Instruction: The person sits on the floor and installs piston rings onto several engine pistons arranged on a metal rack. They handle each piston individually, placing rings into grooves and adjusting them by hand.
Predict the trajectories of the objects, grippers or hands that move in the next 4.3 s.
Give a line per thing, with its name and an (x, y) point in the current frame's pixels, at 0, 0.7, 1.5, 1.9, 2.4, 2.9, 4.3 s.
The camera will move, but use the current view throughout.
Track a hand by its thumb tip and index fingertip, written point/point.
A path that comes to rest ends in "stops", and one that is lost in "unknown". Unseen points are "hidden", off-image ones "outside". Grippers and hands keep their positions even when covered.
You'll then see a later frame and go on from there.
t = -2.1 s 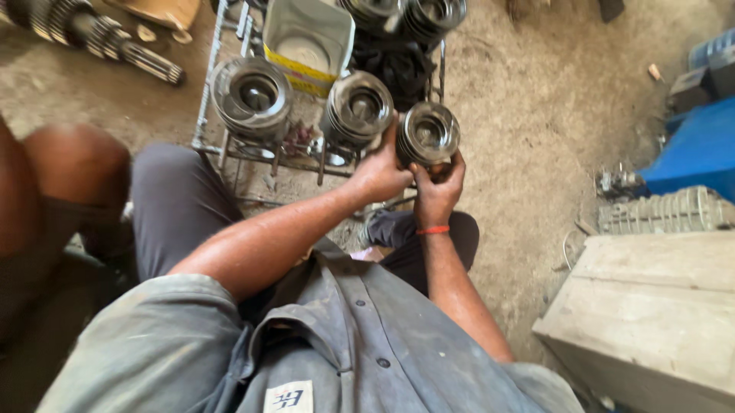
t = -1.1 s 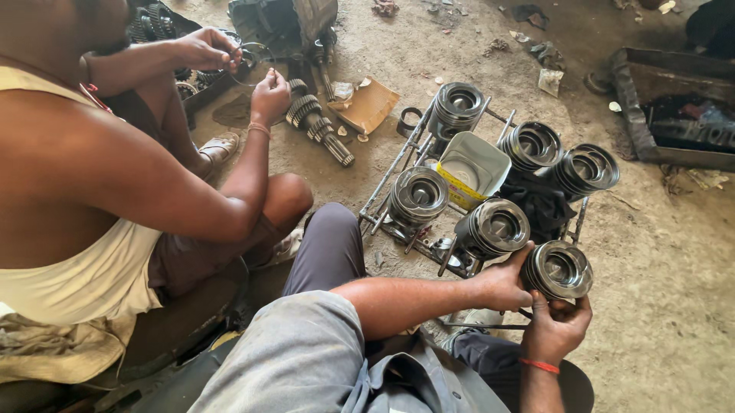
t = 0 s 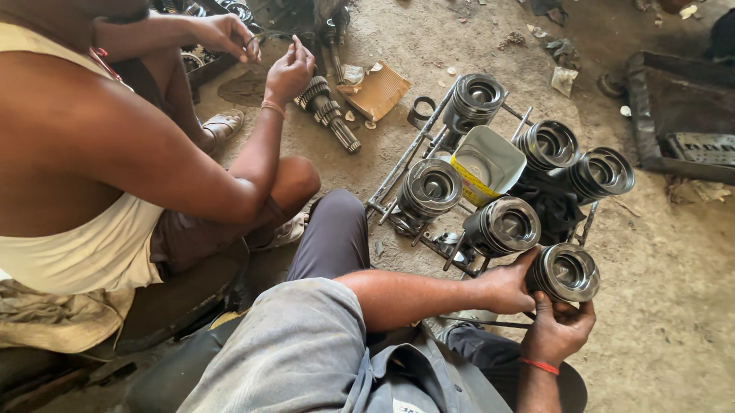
thin metal piston ring: (270, 50) hidden hidden hidden hidden hidden (372, 131)
left hand: (532, 302)/(533, 239) (528, 301)/(529, 238) (427, 252)/(431, 229) (339, 150)/(346, 175) (372, 326)/(391, 302) (350, 142)/(350, 139) (360, 155)/(368, 157)
right hand: (537, 292)/(580, 291) (533, 294)/(581, 299) (584, 323)/(589, 329) (516, 308)/(523, 313) (396, 322)/(390, 308) (406, 320)/(429, 314) (390, 249)/(413, 243)

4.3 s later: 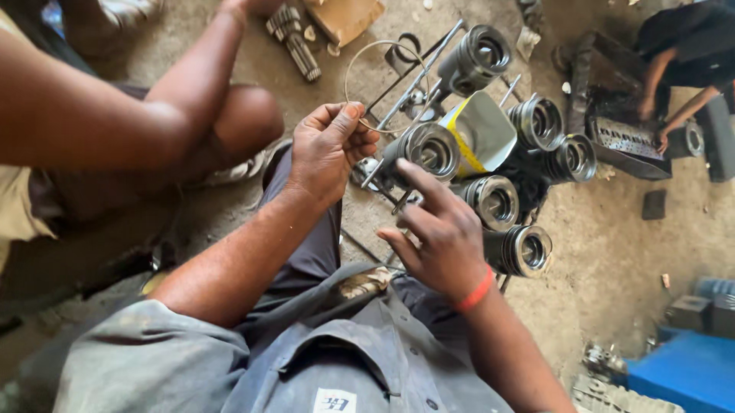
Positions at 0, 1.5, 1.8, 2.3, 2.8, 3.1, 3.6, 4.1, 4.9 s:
thin metal piston ring: (387, 86) (355, 127) (363, 136) (363, 140) (349, 123) (323, 81) (283, 104) (275, 73) outside
left hand: (350, 107)/(358, 110) (328, 136)/(330, 142) (331, 140)/(333, 146) (333, 142)/(333, 150) (320, 131)/(324, 135) (296, 106)/(301, 109) (316, 106)/(327, 108) (297, 78)/(302, 81) (312, 153)/(323, 128)
right hand: (384, 233)/(411, 229) (376, 188)/(408, 177) (389, 166)/(405, 129) (392, 172)/(400, 120) (411, 165)/(422, 128) (410, 258)/(411, 254) (403, 291)/(402, 282) (409, 292)/(412, 284) (443, 307)/(439, 300)

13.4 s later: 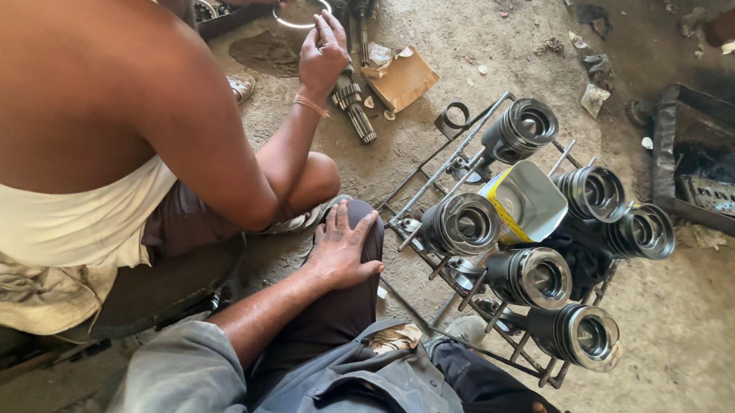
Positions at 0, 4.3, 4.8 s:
left hand: (379, 269)/(372, 211) (298, 17)/(288, 29) (304, 8)/(306, 22)

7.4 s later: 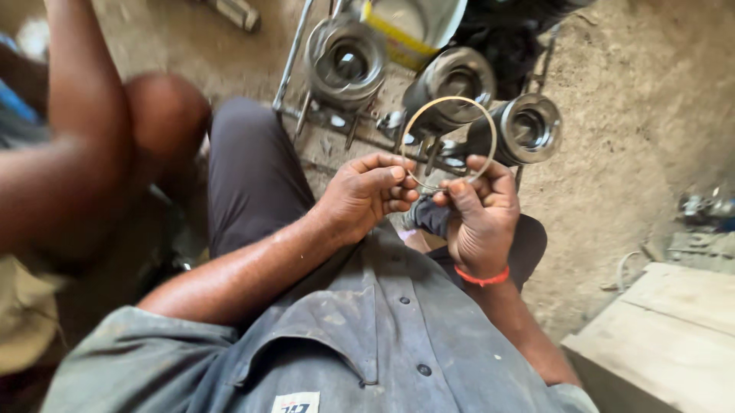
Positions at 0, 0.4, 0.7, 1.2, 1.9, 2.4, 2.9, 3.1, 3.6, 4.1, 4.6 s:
thin metal piston ring: (448, 143) (435, 163) (433, 166) (434, 169) (433, 173) (449, 142) (461, 103) (458, 102) (459, 100) (454, 101) (529, 146)
left hand: (396, 170)/(408, 165) (392, 181)/(403, 181) (392, 177)/(405, 184) (393, 180)/(407, 187) (396, 185)/(406, 192) (408, 155)/(416, 140) (429, 117)/(433, 80) (423, 125)/(428, 81) (429, 127)/(431, 76) (421, 124)/(418, 79) (486, 165)/(485, 126)
right hand: (458, 181)/(475, 159) (446, 199)/(462, 185) (443, 201)/(458, 188) (442, 202)/(459, 190) (438, 205)/(455, 193) (469, 176)/(491, 151) (467, 136)/(493, 115) (439, 146)/(493, 111) (431, 133)/(497, 102) (427, 134)/(491, 106) (492, 173)/(560, 150)

